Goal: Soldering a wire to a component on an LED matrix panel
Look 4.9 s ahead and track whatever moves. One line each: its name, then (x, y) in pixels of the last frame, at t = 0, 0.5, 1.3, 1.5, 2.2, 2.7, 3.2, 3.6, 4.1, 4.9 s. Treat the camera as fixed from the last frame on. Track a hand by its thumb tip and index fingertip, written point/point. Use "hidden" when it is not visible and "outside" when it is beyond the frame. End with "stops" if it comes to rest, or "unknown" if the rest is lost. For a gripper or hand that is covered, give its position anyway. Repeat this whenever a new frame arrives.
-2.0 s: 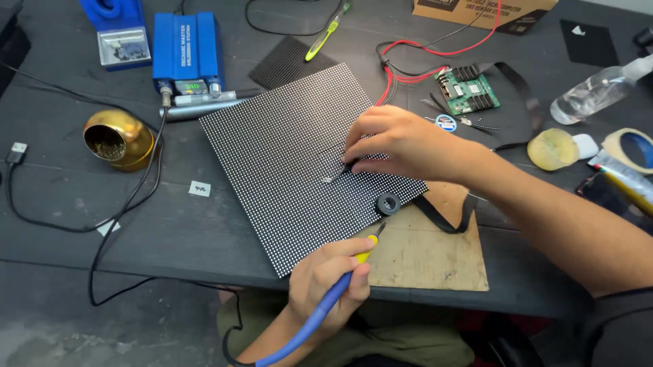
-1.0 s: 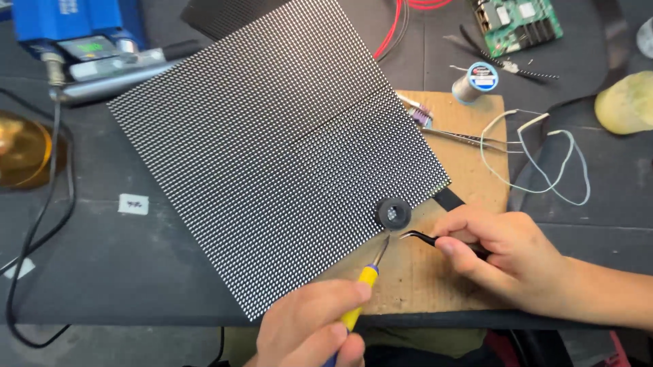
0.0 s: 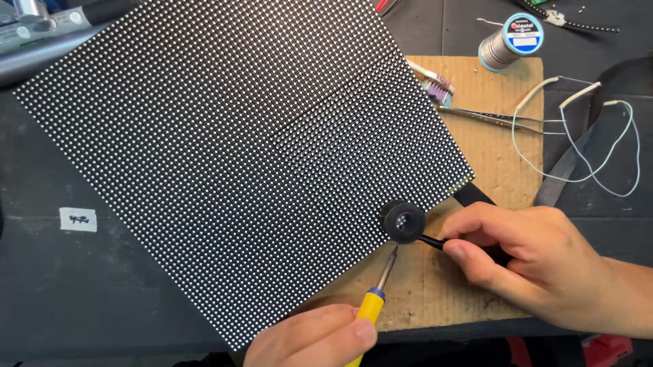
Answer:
blue and yellow soldering iron: (367, 314) (369, 311) (369, 312) (368, 312) (369, 313) (369, 313) (368, 313) (368, 314) (358, 332) hidden
black curved tweezers: (475, 250) (475, 250) (476, 250) (476, 248) (477, 247) (476, 246) (477, 246) (476, 247) (477, 252) (481, 238)
left hand: (353, 363)/(362, 331) (359, 352)/(365, 329) (361, 345)/(366, 324) (364, 340)/(366, 322) (365, 343)/(368, 323) (364, 344)/(367, 321) (364, 340)/(366, 323) (365, 339)/(367, 323) outside/(359, 340) unknown
right hand: (455, 253)/(448, 250) (453, 252)/(443, 248) (454, 251)/(443, 249) (454, 250)/(443, 247) (455, 251)/(444, 246) (455, 248)/(443, 246) (455, 248)/(445, 246) (456, 247)/(445, 249) (457, 254)/(448, 250) (482, 245)/(475, 217)

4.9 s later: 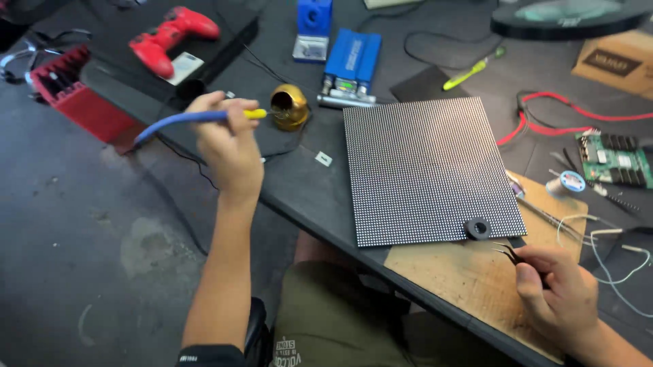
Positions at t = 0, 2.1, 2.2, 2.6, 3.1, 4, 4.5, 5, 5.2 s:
blue and yellow soldering iron: (241, 115) hidden (435, 101) (537, 157) (516, 159) (546, 162) (545, 171) stops
black curved tweezers: (525, 267) (613, 219) (619, 224) (598, 230) (595, 232) (595, 228) (586, 225) stops
small black wire spool: (477, 228) (556, 215) (560, 218) (547, 229) (543, 230) (549, 226) (542, 217) (544, 215) (545, 212)
right hand: (525, 270)/(524, 254) (556, 219)/(573, 195) (557, 222)/(576, 199) (541, 230)/(574, 208) (538, 233)/(574, 212) (549, 228)/(571, 208) (559, 221)/(562, 207) stops

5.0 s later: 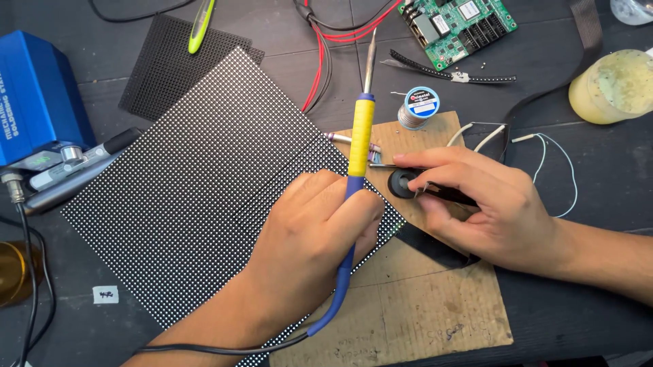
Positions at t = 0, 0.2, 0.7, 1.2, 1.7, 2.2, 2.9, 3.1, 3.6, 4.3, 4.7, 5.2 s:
blue and yellow soldering iron: (358, 159) (354, 164) (348, 160) (348, 158) stops
black curved tweezers: (455, 196) (452, 196) (455, 193) (459, 203) (488, 190) (474, 184) (474, 185) (475, 188) (474, 185) stops
left hand: (361, 207)/(359, 228) (355, 213)/(356, 237) (366, 205)/(363, 222) (357, 202)/(364, 212) (361, 198)/(368, 208) (362, 197)/(370, 207) (365, 199)/(374, 202) (361, 197)/(374, 200) (361, 199)/(374, 202) (364, 198)/(375, 198) (369, 195)/(372, 199) (370, 194)/(371, 199)
right hand: (420, 198)/(410, 185) (424, 200)/(413, 188) (455, 192)/(438, 160) (447, 202)/(449, 168) (445, 205)/(427, 189) (429, 204)/(426, 183) (428, 204)/(426, 182) (429, 207)/(427, 186) (431, 204)/(425, 180) (434, 199)/(425, 180) stops

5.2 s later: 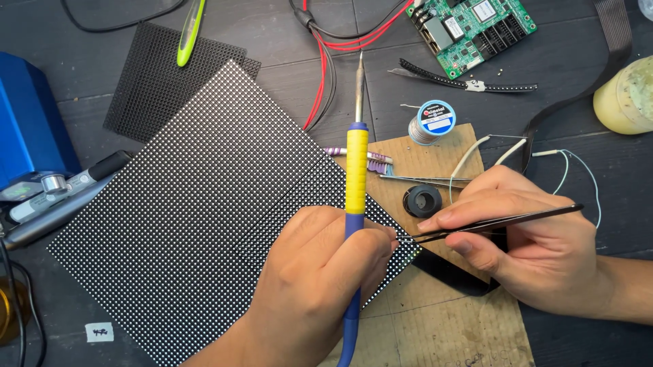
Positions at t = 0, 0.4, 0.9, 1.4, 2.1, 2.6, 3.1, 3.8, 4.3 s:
blue and yellow soldering iron: (355, 196) (356, 196) (357, 196) (355, 196) (351, 196) (317, 203) outside outside (357, 354)
black curved tweezers: (497, 222) (497, 223) (497, 222) (497, 222) (498, 214) (500, 217) (495, 237) (484, 242) (486, 239)
left hand: (384, 243)/(386, 247) (386, 245)/(388, 244) (384, 245)/(386, 247) (390, 245)/(385, 248) (385, 245)/(380, 252) (345, 259)/(346, 223) outside/(271, 348) (353, 346)/(349, 352) outside/(362, 356)
right hand: (456, 242)/(441, 218) (456, 239)/(442, 218) (457, 240)/(441, 218) (456, 241)/(441, 219) (459, 235)/(441, 217) (462, 237)/(441, 221) (459, 255)/(434, 240) (449, 263)/(435, 256) (451, 259)/(440, 251)

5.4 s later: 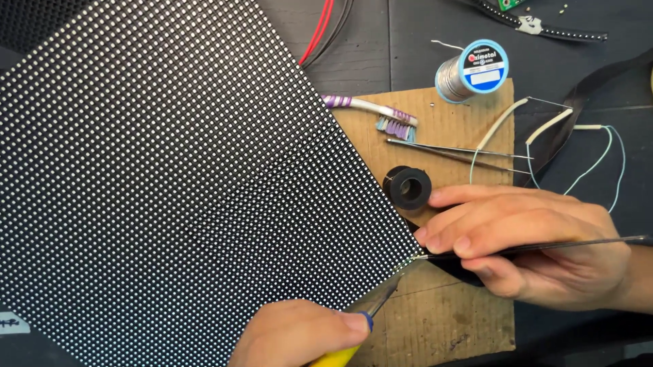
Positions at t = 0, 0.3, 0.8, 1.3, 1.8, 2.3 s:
blue and yellow soldering iron: (342, 349) (363, 328) (364, 326) (369, 322) (374, 318) (377, 317)
left hand: outside/(361, 326) (354, 354)/(365, 329) (359, 351)/(366, 329) (363, 344)/(371, 326) (370, 336)/(376, 318) (374, 334)/(380, 317)

